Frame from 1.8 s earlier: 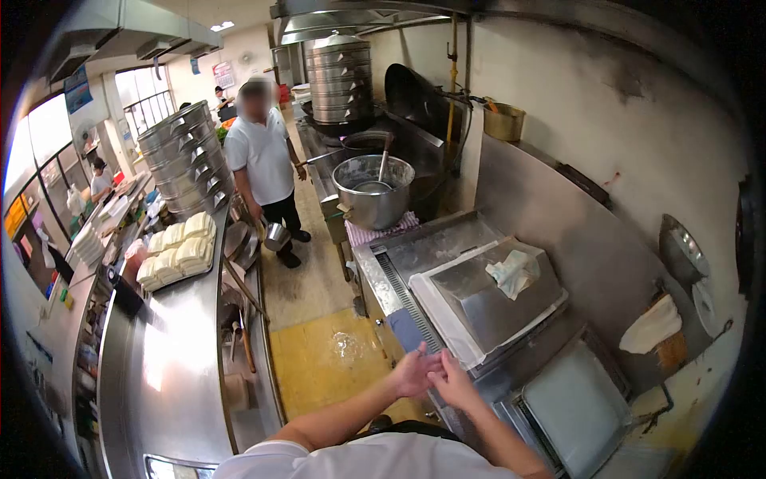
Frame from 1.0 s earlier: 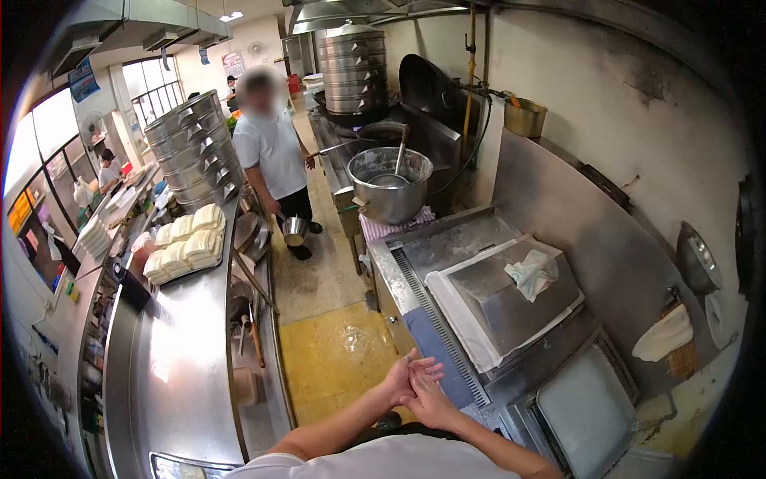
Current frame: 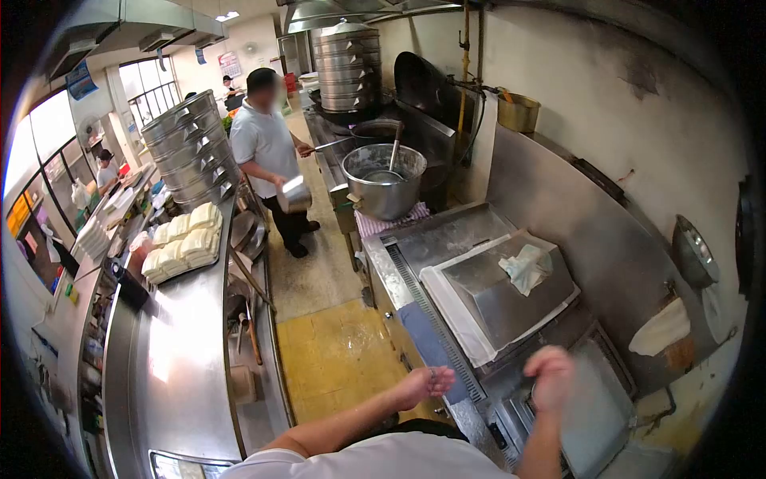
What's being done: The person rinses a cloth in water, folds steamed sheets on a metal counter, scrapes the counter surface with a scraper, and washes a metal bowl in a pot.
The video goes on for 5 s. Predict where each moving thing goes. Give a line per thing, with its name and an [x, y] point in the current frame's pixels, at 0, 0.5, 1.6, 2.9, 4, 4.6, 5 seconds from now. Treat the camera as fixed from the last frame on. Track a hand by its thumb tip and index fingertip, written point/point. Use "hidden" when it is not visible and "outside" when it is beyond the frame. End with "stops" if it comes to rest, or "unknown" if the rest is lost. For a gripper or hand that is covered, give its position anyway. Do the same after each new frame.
left hand: [441, 367]/[451, 374] [440, 372]/[449, 379] [427, 389]/[434, 389] [281, 353]/[290, 352] [243, 355]/[249, 355] [240, 333]/[245, 334] [243, 317]/[249, 317]
right hand: [558, 363]/[536, 369] [443, 392]/[445, 387] [437, 398]/[436, 393] [278, 346]/[281, 343] [167, 248]/[165, 248] [247, 311]/[246, 312] [241, 305]/[238, 302]

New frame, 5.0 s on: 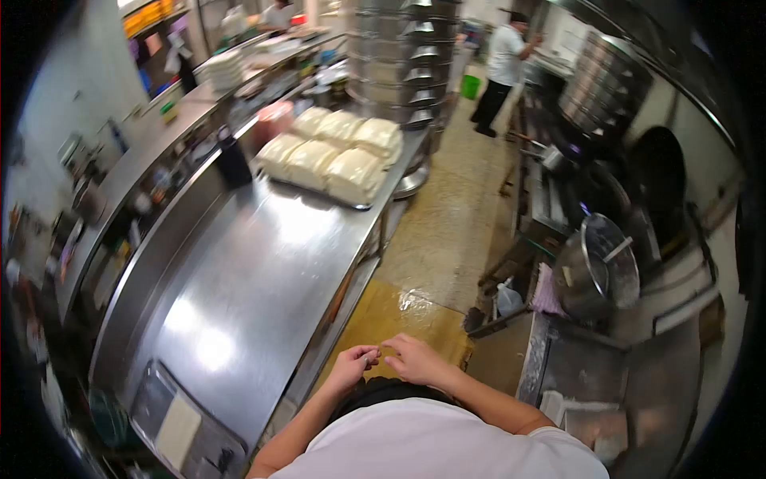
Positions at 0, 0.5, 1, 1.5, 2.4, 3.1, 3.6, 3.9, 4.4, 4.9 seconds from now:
left hand: [373, 352]/[378, 350] [369, 361]/[374, 363] [384, 382]/[388, 382] [431, 399]/[433, 397] [484, 409]/[488, 411] [444, 405]/[447, 392] [441, 381]/[446, 391] [439, 377]/[443, 403] [436, 380]/[444, 398] [427, 372]/[435, 390]
right hand: [387, 359]/[385, 344] [373, 378]/[379, 365] [381, 400]/[389, 388] [424, 432]/[432, 418] [473, 457]/[482, 446] [430, 419]/[445, 402] [406, 402]/[445, 378] [407, 401]/[448, 377] [409, 402]/[443, 376] [402, 395]/[436, 371]

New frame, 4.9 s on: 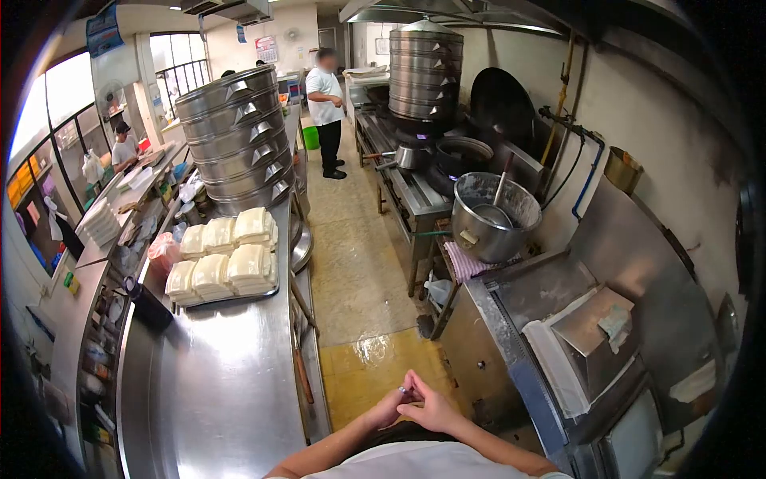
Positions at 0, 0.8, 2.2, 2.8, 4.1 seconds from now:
left hand: [405, 380]/[424, 389] [445, 391]/[454, 397] [559, 463]/[552, 475] [593, 436]/[587, 448] [609, 456]/[601, 458]
right hand: [398, 408]/[410, 373] [433, 412]/[442, 389] outside/[572, 456] [585, 450]/[596, 432] [629, 451]/[626, 452]

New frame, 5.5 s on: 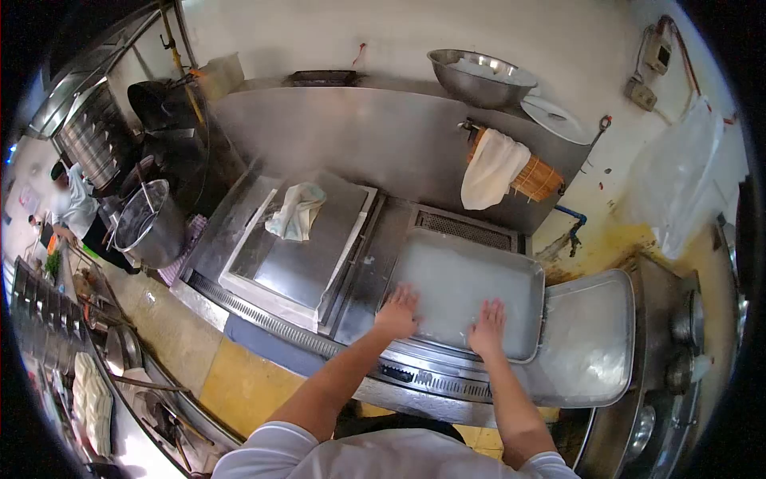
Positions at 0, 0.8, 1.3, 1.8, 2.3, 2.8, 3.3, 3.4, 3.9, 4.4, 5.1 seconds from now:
left hand: [420, 318]/[415, 295] [417, 322]/[409, 311] [419, 320]/[408, 310] [419, 322]/[409, 312] [421, 326]/[416, 305] [330, 324]/[356, 314] [223, 396]/[230, 396] [212, 411]/[220, 412] [224, 416]/[227, 416] [250, 367]/[253, 365] [154, 342]/[157, 340]
right hand: [474, 327]/[489, 302] [445, 257]/[446, 236] [433, 257]/[436, 236] [435, 278]/[433, 260] [471, 308]/[470, 314] [332, 349]/[330, 326] [243, 379]/[244, 353] [237, 380]/[236, 356] [226, 396]/[221, 374] [255, 360]/[255, 349] [152, 341]/[156, 339]

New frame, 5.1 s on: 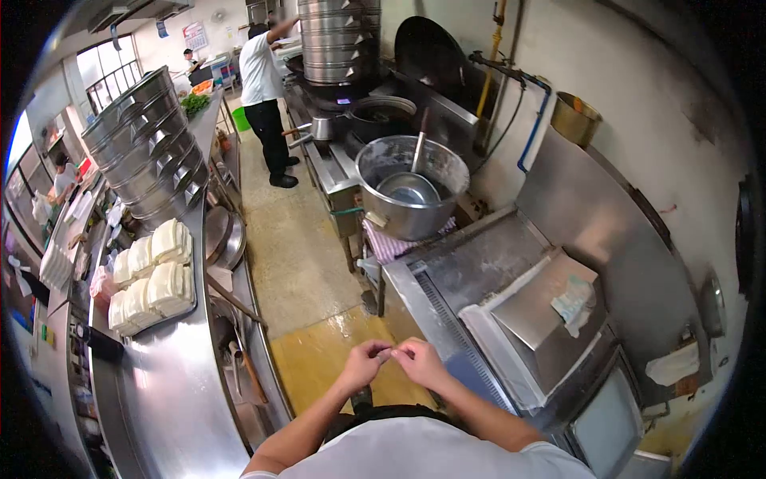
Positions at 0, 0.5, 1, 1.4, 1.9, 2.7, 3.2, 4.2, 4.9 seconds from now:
shallow stainless steel bowl: [407, 192] [407, 192] [401, 192] [395, 180] [491, 235] [615, 413] [628, 435] [614, 408] [564, 363]
left hand: [390, 351]/[389, 347] [339, 291]/[341, 286] [318, 262]/[319, 261] [316, 270]/[318, 269] [356, 312]/[359, 311] [514, 405]/[515, 404] [545, 435]/[542, 433] [538, 441]/[535, 438] [497, 392]/[494, 389]
right hand: [395, 353]/[398, 351] [379, 207]/[379, 200] [397, 182]/[394, 175] [414, 160]/[413, 158] [490, 280]/[488, 278] [604, 440]/[610, 436] [617, 453]/[625, 450] [605, 431]/[607, 426] [568, 404]/[571, 391]

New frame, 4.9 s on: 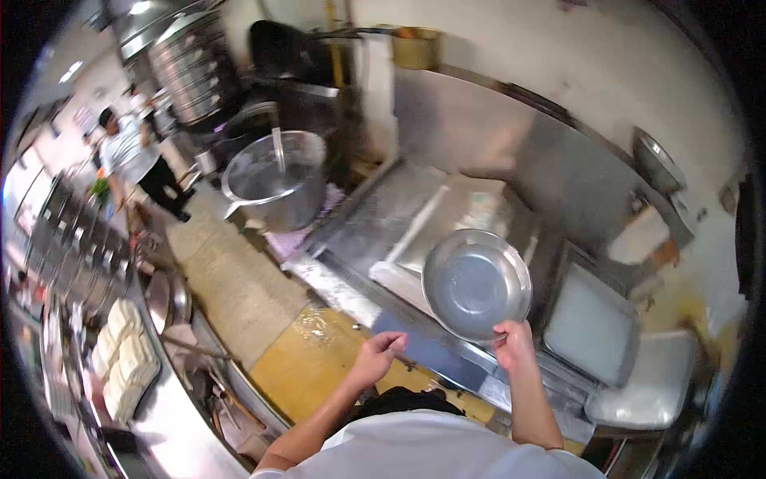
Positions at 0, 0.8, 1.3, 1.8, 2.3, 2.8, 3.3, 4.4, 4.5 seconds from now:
shallow stainless steel bowl: [476, 285] [230, 237] [223, 174] [247, 153] [259, 149] [257, 150] [265, 142] [301, 113] [286, 108]
left hand: [403, 340]/[405, 337] [224, 269]/[228, 261] [210, 197]/[212, 195] [227, 159]/[231, 161] [238, 155]/[246, 156] [235, 156]/[245, 157] [244, 153]/[253, 154] [306, 157]/[309, 154] [304, 161]/[311, 156]
right hand: [498, 327]/[498, 312] [250, 244]/[251, 243] [240, 188]/[243, 174] [261, 150]/[267, 135] [257, 156]/[261, 143] [256, 157]/[266, 145] [284, 144]/[289, 143] [309, 121]/[324, 110] [294, 118]/[307, 98]

